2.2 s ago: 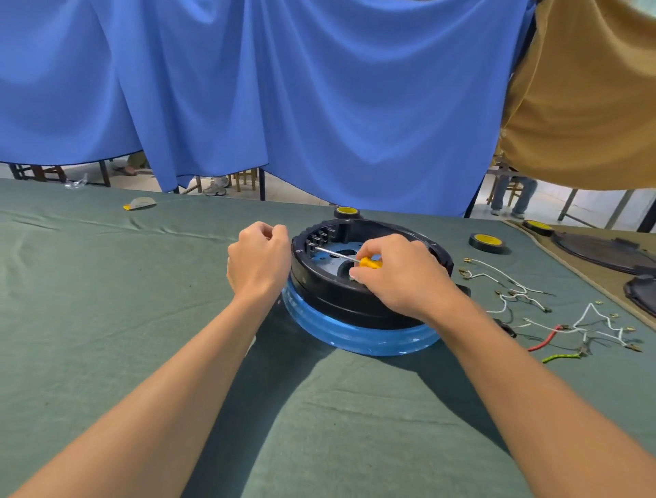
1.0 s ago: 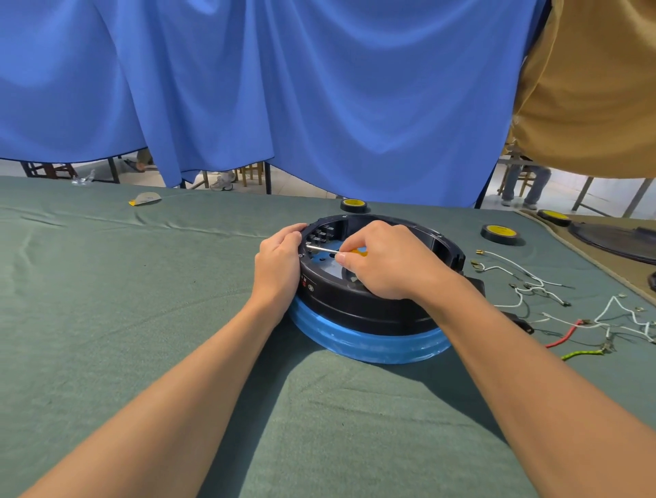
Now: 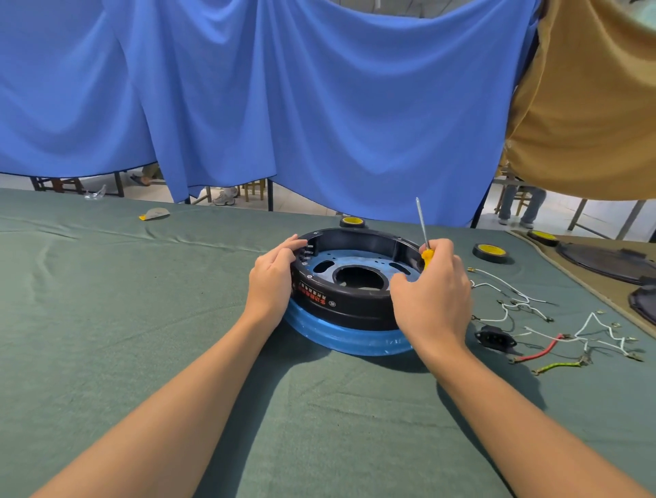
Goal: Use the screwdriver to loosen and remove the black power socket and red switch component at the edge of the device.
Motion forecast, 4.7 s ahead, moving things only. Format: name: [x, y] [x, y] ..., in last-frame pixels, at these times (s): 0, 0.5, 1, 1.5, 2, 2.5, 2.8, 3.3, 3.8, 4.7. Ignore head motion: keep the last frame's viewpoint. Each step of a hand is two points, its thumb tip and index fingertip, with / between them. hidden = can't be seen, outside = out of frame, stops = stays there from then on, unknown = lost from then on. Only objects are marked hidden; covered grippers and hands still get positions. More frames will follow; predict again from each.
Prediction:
yellow-handled screwdriver: [427, 252] [434, 247] [353, 305] [382, 300] [371, 317] [356, 316] [354, 306] [364, 302] [361, 314] [373, 317]
round black and blue cooker housing: [357, 292] [364, 286] [366, 281] [359, 279] stops
left hand: [286, 253]/[309, 239] [303, 255]/[313, 244] [302, 257]/[317, 249] [312, 264]/[322, 256] [314, 263]/[332, 266] [315, 261]/[331, 264] [316, 262]/[332, 266] [311, 258]/[329, 265] [306, 255]/[329, 262] [311, 309]/[304, 284]
right hand: [409, 270]/[424, 253] [419, 263]/[428, 249] [350, 303]/[354, 305] [372, 299]/[378, 306] [359, 317]/[368, 324] [353, 324]/[366, 334] [356, 310]/[365, 317] [354, 300]/[369, 325] [346, 308]/[346, 331] [361, 309]/[368, 324]

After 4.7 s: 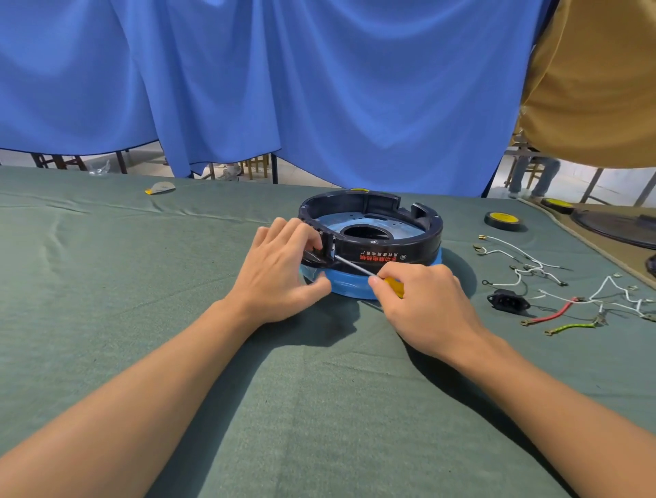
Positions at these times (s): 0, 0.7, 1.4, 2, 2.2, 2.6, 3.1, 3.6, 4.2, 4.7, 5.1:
yellow-handled screwdriver: [385, 280] [393, 282] [514, 279] [538, 296] [535, 311] [561, 326] [562, 310] [526, 261] [374, 217] [362, 225] [347, 224]
round black and blue cooker housing: [371, 243] [372, 244] [372, 244] [372, 244] [372, 244] [372, 244] [372, 244] [366, 244] [366, 261] stops
red and black rocker switch: hidden [293, 292] [480, 289] [521, 304] [522, 328] [553, 344] [559, 340] [555, 346] stops
left hand: [323, 272]/[315, 249] [324, 300]/[299, 290] [513, 312]/[484, 260] [530, 319]/[503, 294] [526, 346]/[509, 309] [525, 330]/[494, 312] [419, 249]/[404, 256] [337, 223]/[305, 220] [298, 213]/[308, 216] [300, 219]/[306, 215] [301, 220]/[310, 215]
right hand: [373, 272]/[380, 288] [380, 275]/[381, 290] [483, 298]/[489, 288] [517, 313]/[506, 297] [512, 344]/[503, 317] [547, 345]/[534, 328] [549, 347]/[535, 312] [510, 262]/[500, 266] [372, 213]/[350, 214] [367, 219]/[341, 223] [371, 219]/[336, 229]

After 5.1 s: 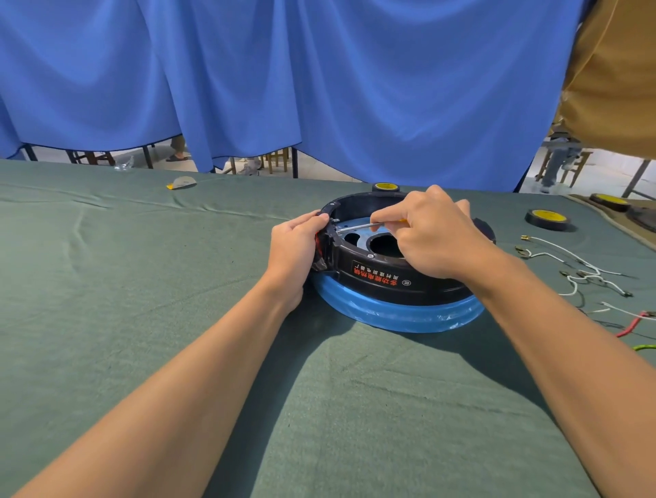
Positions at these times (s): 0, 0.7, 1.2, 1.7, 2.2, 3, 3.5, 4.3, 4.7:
yellow-handled screwdriver: [377, 224] [374, 228] [465, 192] [432, 220] [380, 269] [381, 276] [408, 279] [413, 253] [412, 264]
round black and blue cooker housing: [400, 263] [400, 263] [389, 250] [389, 249] [396, 249] [397, 248] [387, 243] [379, 239] [376, 235]
left hand: [326, 219]/[335, 213] [324, 219]/[335, 216] [326, 217]/[318, 205] [325, 216]/[334, 206] [331, 218]/[337, 211] [329, 220]/[338, 209] [333, 219]/[339, 211] [336, 216]/[343, 213] [337, 216]/[341, 218]
right hand: [404, 218]/[365, 229] [404, 220]/[359, 225] [459, 201]/[444, 190] [443, 225]/[437, 211] [399, 292]/[386, 270] [397, 282]/[396, 290] [400, 273]/[387, 272] [412, 219]/[458, 259] [422, 232]/[450, 275]

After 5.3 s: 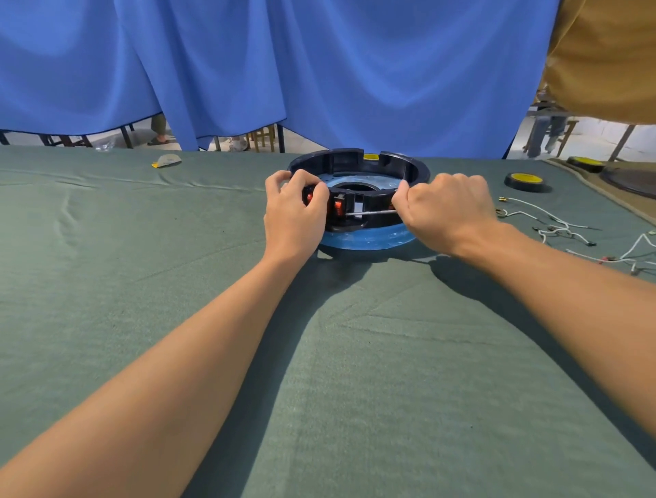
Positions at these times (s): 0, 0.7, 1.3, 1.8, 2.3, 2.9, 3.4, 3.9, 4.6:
yellow-handled screwdriver: [394, 212] [395, 215] [410, 230] [447, 214] [445, 200] [414, 181] [418, 175] [451, 227] [409, 235]
round black and blue cooker housing: [360, 199] [355, 197] [351, 196] [341, 203] [333, 205] [332, 208] stops
left hand: [321, 183]/[326, 187] [314, 180]/[320, 190] [324, 191]/[324, 186] [377, 193]/[353, 200] [369, 191]/[357, 200] [375, 188]/[361, 205] [377, 190]/[363, 206] [377, 190]/[366, 200] [388, 188]/[368, 208]
right hand: [403, 178]/[434, 214] [401, 185]/[427, 221] [409, 195]/[430, 245] [430, 202]/[440, 217] [430, 189]/[428, 203] [422, 159]/[429, 156] [404, 175]/[422, 159] [426, 217]/[437, 241] [415, 231]/[419, 252]

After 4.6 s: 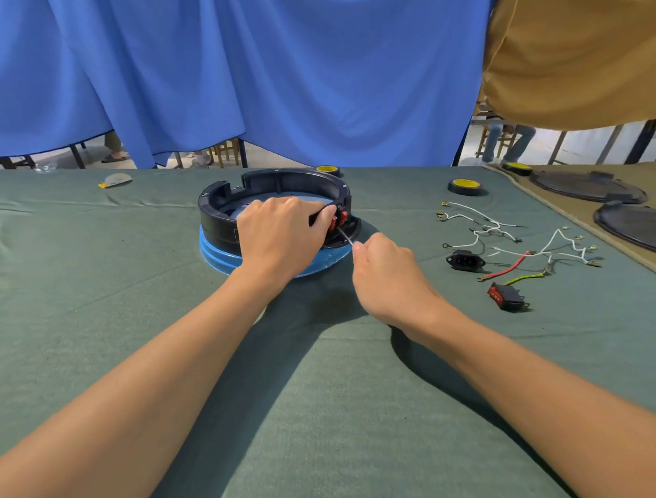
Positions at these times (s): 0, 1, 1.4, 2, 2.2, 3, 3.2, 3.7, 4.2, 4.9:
yellow-handled screwdriver: [353, 243] [334, 238] [338, 238] [340, 223] [360, 229] [368, 203] [398, 192] [451, 254] [455, 262] [438, 212]
round black and blue cooker housing: [277, 222] [270, 222] [269, 222] [270, 222] [271, 223] [270, 222] [271, 223] [273, 224] [274, 226] [297, 225]
red and black rocker switch: [343, 218] [343, 218] [343, 218] [343, 218] [347, 219] [345, 216] [372, 213] [467, 286] [465, 296] [463, 296]
left hand: [330, 200]/[315, 219] [328, 198]/[317, 214] [328, 198]/[318, 218] [328, 198]/[315, 218] [327, 198]/[315, 214] [318, 201]/[306, 220] [317, 201]/[306, 220] [313, 206]/[303, 225] [314, 206]/[304, 222] [308, 198]/[312, 227]
right hand: [357, 239]/[363, 259] [327, 248]/[313, 251] [336, 243]/[321, 252] [348, 226]/[328, 238] [354, 238]/[345, 244] [344, 209]/[356, 197] [370, 202]/[376, 203] [445, 274]/[470, 279] [430, 287]/[448, 285] [416, 215]/[416, 224]

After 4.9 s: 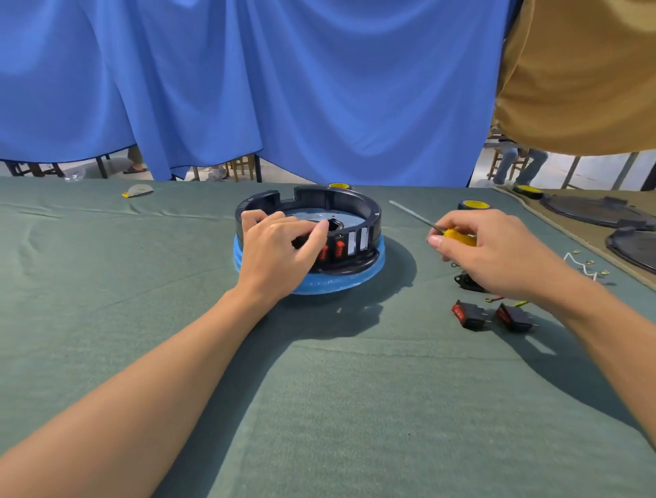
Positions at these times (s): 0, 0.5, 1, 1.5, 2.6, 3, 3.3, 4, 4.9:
yellow-handled screwdriver: [447, 232] [361, 230] [338, 189] [316, 215] [313, 216] [315, 216] [310, 218] [363, 165] [315, 238]
round black and blue cooker housing: [310, 239] [313, 238] [327, 238] [340, 254] [342, 254] [343, 255] [344, 255] [340, 247] [338, 233]
left hand: [322, 214]/[324, 242] [286, 207]/[295, 210] [271, 213]/[277, 209] [271, 215]/[283, 207] [270, 215]/[278, 204] [269, 215]/[277, 205] [270, 216]/[277, 205] [270, 216]/[274, 197] [276, 214]/[274, 200]
right hand: [425, 234]/[425, 242] [321, 247]/[346, 242] [312, 185]/[327, 209] [298, 206]/[309, 220] [303, 202]/[313, 217] [308, 204]/[319, 222] [295, 208]/[311, 223] [349, 153]/[365, 167] [317, 244]/[323, 236]

